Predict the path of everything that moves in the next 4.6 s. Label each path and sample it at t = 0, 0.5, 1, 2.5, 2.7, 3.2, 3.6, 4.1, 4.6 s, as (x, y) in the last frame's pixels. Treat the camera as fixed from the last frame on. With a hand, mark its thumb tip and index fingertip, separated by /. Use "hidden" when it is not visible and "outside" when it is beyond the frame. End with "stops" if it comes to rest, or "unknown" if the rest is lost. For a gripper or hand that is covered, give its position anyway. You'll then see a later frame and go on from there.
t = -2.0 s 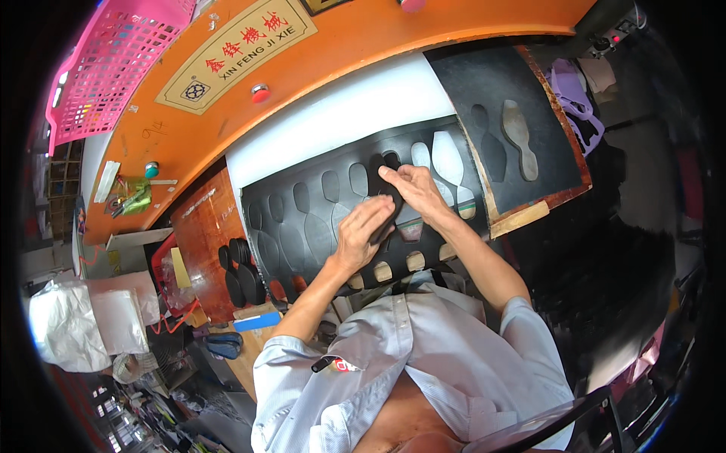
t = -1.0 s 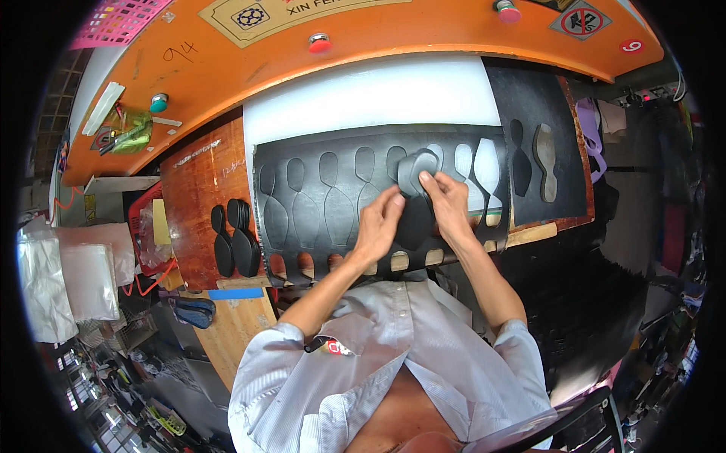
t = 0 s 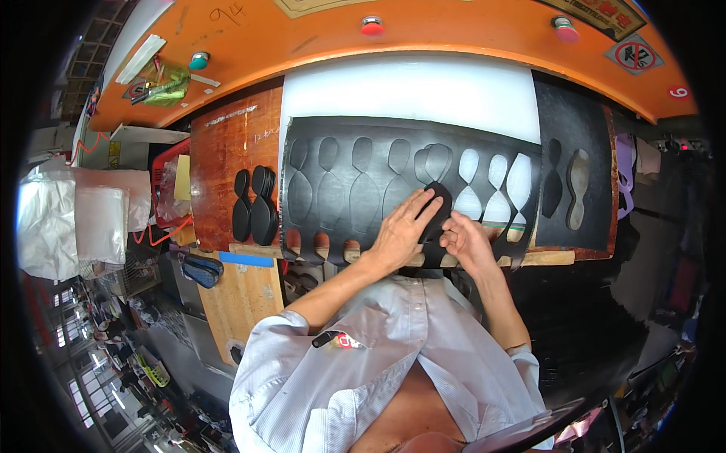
black die-cut rubber sheet: (403, 190) (410, 194) (391, 191) (391, 191) (404, 193) (418, 193) (417, 187) stops
stack of black sole cutouts: (432, 198) (356, 68) (408, 216) (404, 196) (402, 188) (378, 145) (393, 176) (394, 173) (416, 168)
left hand: (428, 229)/(438, 198) (362, 85)/(357, 68) (403, 246)/(383, 213) (391, 223)/(419, 201) (387, 205)/(418, 198) (376, 134)/(373, 151) (399, 181)/(409, 164) (407, 168)/(414, 156) (403, 154)/(423, 150)
right hand: (455, 213)/(449, 226) (441, 223)/(445, 222) (410, 182)/(397, 181) (417, 218)/(414, 225) (425, 216)/(417, 226) (408, 216)/(423, 206) (401, 176)/(403, 160) (411, 170)/(417, 162) (404, 174)/(432, 155)

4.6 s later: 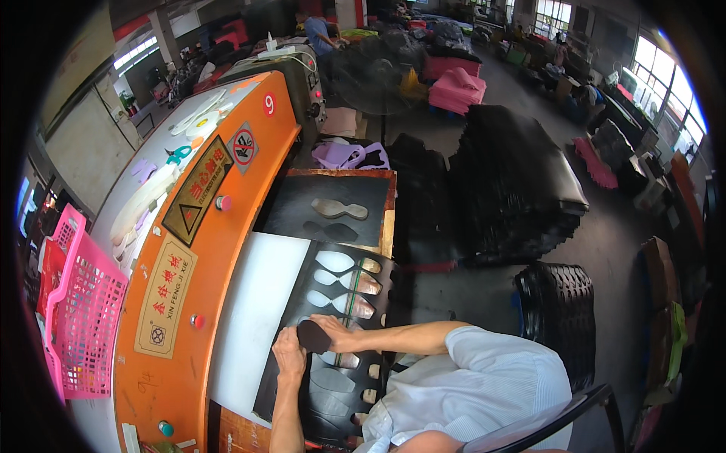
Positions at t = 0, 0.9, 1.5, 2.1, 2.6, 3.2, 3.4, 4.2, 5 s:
black die-cut rubber sheet: (329, 345) (329, 345) (342, 346) (342, 342) (345, 343) (347, 349) (344, 355) (345, 352) (352, 354)
stack of black sole cutouts: (311, 336) (293, 370) (282, 377) (324, 379) (292, 396) (312, 398) (241, 405) (323, 422) (326, 424)
left hand: (298, 343)/(296, 327) (306, 364)/(308, 364) (298, 372)/(287, 359) (337, 375)/(332, 362) (311, 397)/(303, 380) (315, 395)/(315, 382) (226, 405)/(236, 387) (345, 432)/(333, 411) (363, 432)/(325, 418)
right hand: (316, 348)/(304, 322) (275, 365)/(268, 351) (356, 375)/(361, 372) (355, 368)/(357, 370) (352, 401)/(352, 401) (353, 390)/(356, 392) (351, 390)/(350, 389) (353, 414)/(352, 417) (341, 408)/(344, 414)

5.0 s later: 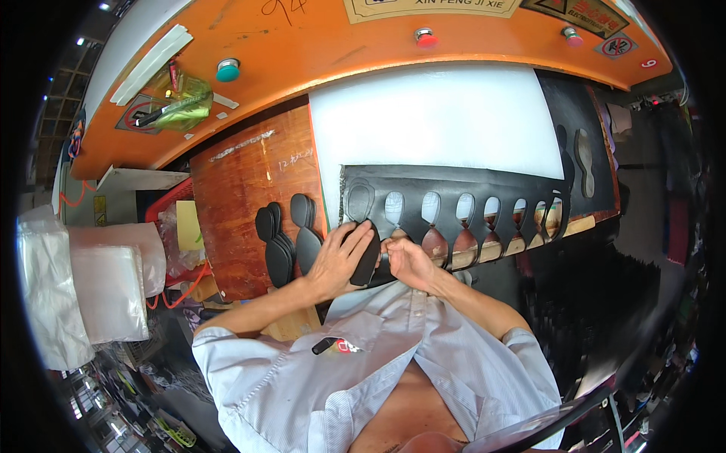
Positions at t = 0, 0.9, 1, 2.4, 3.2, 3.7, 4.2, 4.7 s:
black die-cut rubber sheet: (450, 224) (451, 225) (451, 225) (476, 226) (520, 343) (446, 444) (486, 452) (492, 430)
stack of black sole cutouts: (363, 236) (294, 135) (298, 130) (345, 142) hidden hidden hidden hidden
left hand: (367, 275)/(371, 232) (282, 165)/(283, 141) (290, 160)/(289, 135) (366, 215)/(362, 213) (485, 279)/(485, 275) (489, 410)/(492, 412) (523, 419)/(516, 419) (463, 323)/(461, 315)
right hand: (391, 244)/(384, 250) (374, 252)/(366, 256) (374, 252)/(366, 256) (545, 232)/(556, 232) (517, 384)/(515, 385) outside outside (490, 406)/(489, 403)

